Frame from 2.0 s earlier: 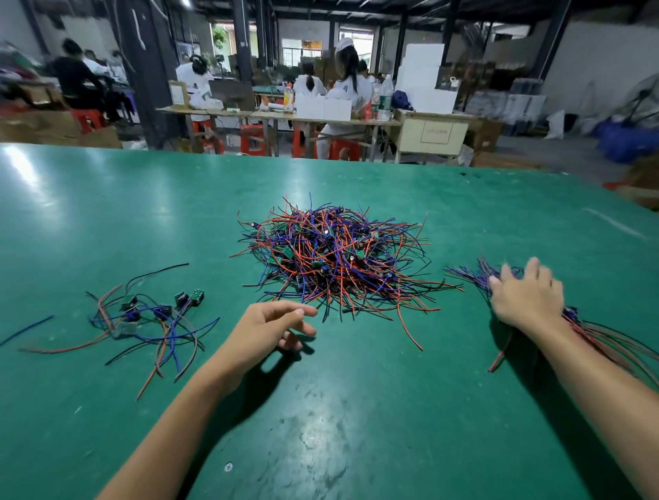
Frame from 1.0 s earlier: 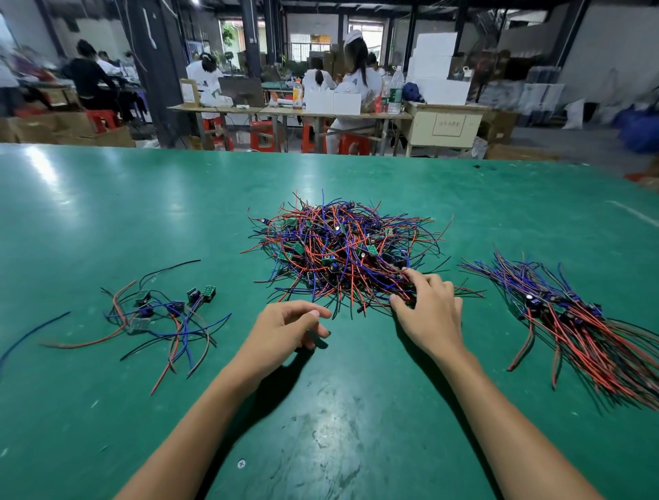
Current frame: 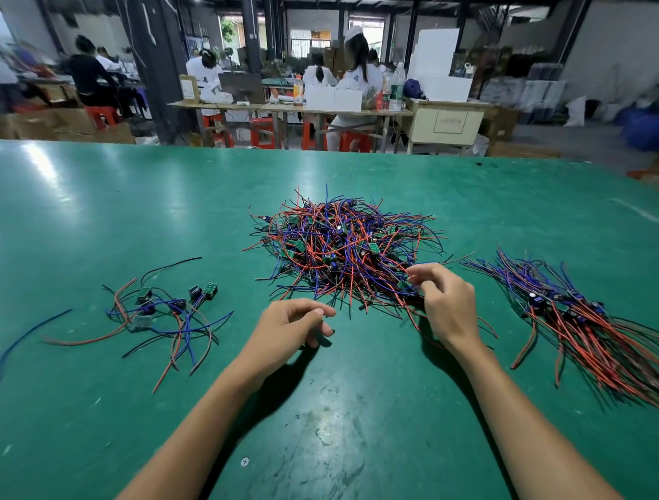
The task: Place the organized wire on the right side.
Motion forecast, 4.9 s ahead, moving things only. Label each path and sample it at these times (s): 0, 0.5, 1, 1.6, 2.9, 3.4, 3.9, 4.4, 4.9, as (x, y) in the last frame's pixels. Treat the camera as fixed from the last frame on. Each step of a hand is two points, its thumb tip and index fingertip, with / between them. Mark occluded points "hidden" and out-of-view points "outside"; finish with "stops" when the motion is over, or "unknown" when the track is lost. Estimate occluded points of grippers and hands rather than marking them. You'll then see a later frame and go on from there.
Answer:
small circuit board with red, black and blue wires: (411, 289) (372, 293) (328, 299) (346, 311) (366, 295) (350, 326) (331, 343) (336, 363) (330, 350)
left hand: (315, 309)/(332, 314) (321, 294)/(340, 309) (325, 312)/(328, 300) (347, 342)/(350, 336) (337, 340)/(344, 339) (341, 309)/(358, 311) (343, 320)/(353, 315) (359, 343)/(358, 352) (352, 330)/(358, 329)
right hand: (422, 285)/(405, 273) (348, 305)/(329, 295) (359, 290)/(348, 305) (359, 292)/(362, 281) (381, 288)/(377, 279) (357, 308)/(350, 293) (345, 305)/(332, 306) (385, 287)/(364, 291) (391, 268)/(363, 271)

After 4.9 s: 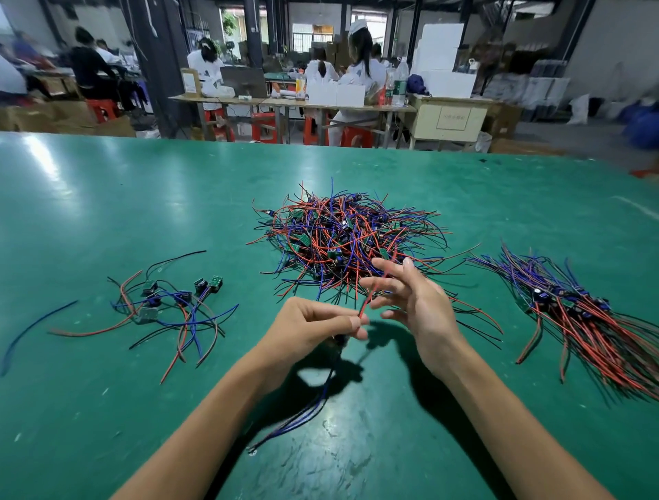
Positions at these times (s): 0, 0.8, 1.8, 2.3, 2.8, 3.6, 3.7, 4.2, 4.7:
small circuit board with red, black and blue wires: (338, 342) (356, 285) (344, 335) (346, 349) (338, 354) (362, 303) (361, 300) (365, 299) (367, 298)
left hand: (359, 322)/(365, 321) (343, 291)/(340, 286) (352, 314)/(359, 320) (365, 332)/(358, 342) (363, 341)/(359, 349) (336, 306)/(336, 317) (333, 301)/(335, 313) (330, 297)/(337, 312) (337, 303)/(339, 303)
right hand: (398, 261)/(370, 264) (366, 275)/(352, 284) (351, 296)/(332, 301) (378, 285)/(358, 290) (383, 278)/(374, 278) (391, 269)/(378, 273) (391, 267)/(380, 272) (397, 263)/(389, 279) (398, 263)/(388, 266)

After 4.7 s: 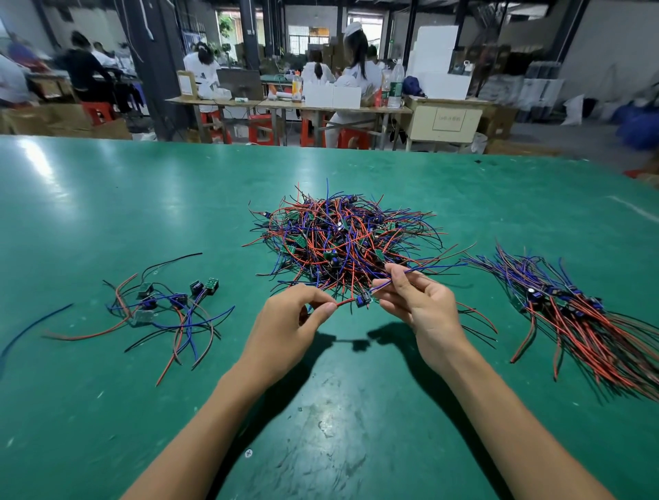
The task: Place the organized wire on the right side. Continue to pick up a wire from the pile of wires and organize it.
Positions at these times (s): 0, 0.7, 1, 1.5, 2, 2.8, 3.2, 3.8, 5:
small circuit board with red, black and blue wires: (362, 299) (526, 210) hidden hidden hidden hidden hidden hidden hidden
small circuit board with red, black and blue wires: hidden hidden hidden (408, 294) (341, 311) (339, 286) (368, 278) (382, 275) (339, 337)
left hand: (333, 305)/(334, 305) (243, 279)/(237, 271) (270, 288)/(269, 278) (300, 293)/(306, 288) (332, 289)/(339, 298) (328, 291)/(326, 275) (322, 289)/(312, 272) (299, 290)/(286, 268) (353, 313)/(355, 322)
right hand: (393, 264)/(383, 267) (530, 215)/(530, 221) (484, 251)/(486, 251) (389, 288)/(396, 281) (328, 321)/(333, 294) (363, 284)/(354, 294) (383, 276)/(375, 281) (397, 270)/(397, 273) (355, 297)/(355, 300)

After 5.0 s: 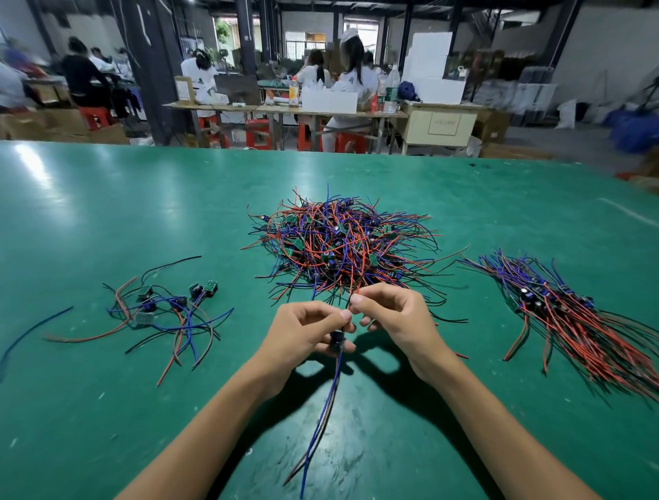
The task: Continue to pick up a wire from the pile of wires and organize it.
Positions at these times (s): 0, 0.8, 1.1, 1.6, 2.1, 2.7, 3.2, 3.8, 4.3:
small circuit board with red, black and blue wires: (337, 337) (330, 336) (331, 349) (338, 377) (338, 333) (338, 291) (353, 322) (345, 331) (345, 339)
left hand: (350, 313)/(352, 322) (342, 306)/(351, 318) (348, 316)/(350, 331) (368, 347)/(363, 359) (353, 312)/(360, 318) (323, 285)/(325, 290) (344, 294)/(360, 311) (346, 311)/(360, 322) (354, 320)/(361, 334)
right hand: (352, 297)/(352, 300) (348, 298)/(344, 298) (352, 298)/(341, 306) (390, 295)/(376, 295) (380, 280)/(360, 286) (352, 284)/(351, 293) (353, 303)/(353, 314) (348, 301)/(326, 307) (360, 295)/(342, 305)

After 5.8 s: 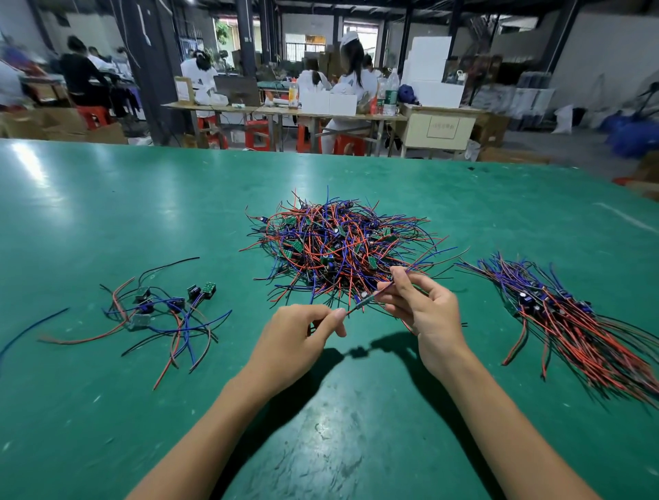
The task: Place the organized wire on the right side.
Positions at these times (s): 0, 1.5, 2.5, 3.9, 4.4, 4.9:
small circuit board with red, black and blue wires: hidden hidden (400, 236) (327, 275) (249, 284) (177, 292)
left hand: (343, 310)/(340, 337) (340, 313)/(337, 334) (336, 312)/(335, 326) (317, 286)/(317, 273) (207, 293)/(187, 290) (301, 301)/(309, 289)
right hand: (394, 266)/(389, 277) (506, 282)/(521, 274) (434, 247)/(424, 248) (359, 277)/(347, 270) (363, 309)/(359, 292) (379, 294)/(383, 297)

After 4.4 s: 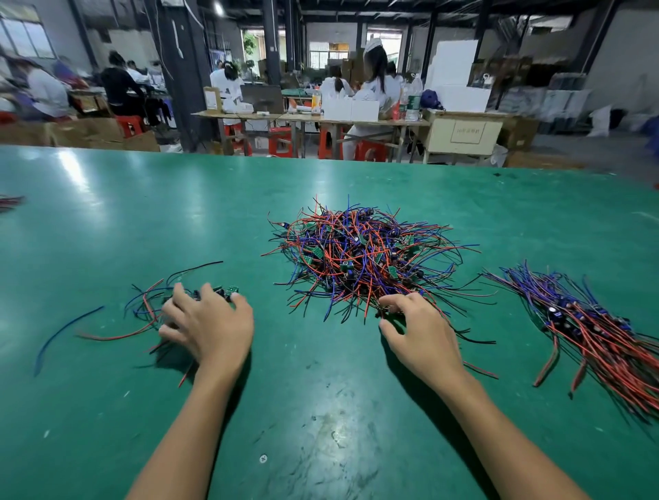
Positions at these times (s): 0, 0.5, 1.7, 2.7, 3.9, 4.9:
small circuit board with red, black and blue wires: (270, 289) (202, 295) stops
small circuit board with red, black and blue wires: hidden (404, 311) (369, 297) (223, 302) (212, 321) (212, 321)
small circuit board with red, black and blue wires: hidden hidden hidden hidden (395, 283) (387, 307)
left hand: (230, 296)/(211, 293) (320, 307)/(328, 296) (355, 319)/(365, 329) (242, 263)/(241, 243) (337, 317)/(350, 302) (332, 317)/(345, 309)
right hand: (382, 317)/(378, 300) (398, 303)/(402, 306) (386, 284)/(379, 290) (428, 293)/(437, 286) (421, 291)/(413, 293) (395, 285)/(404, 281)

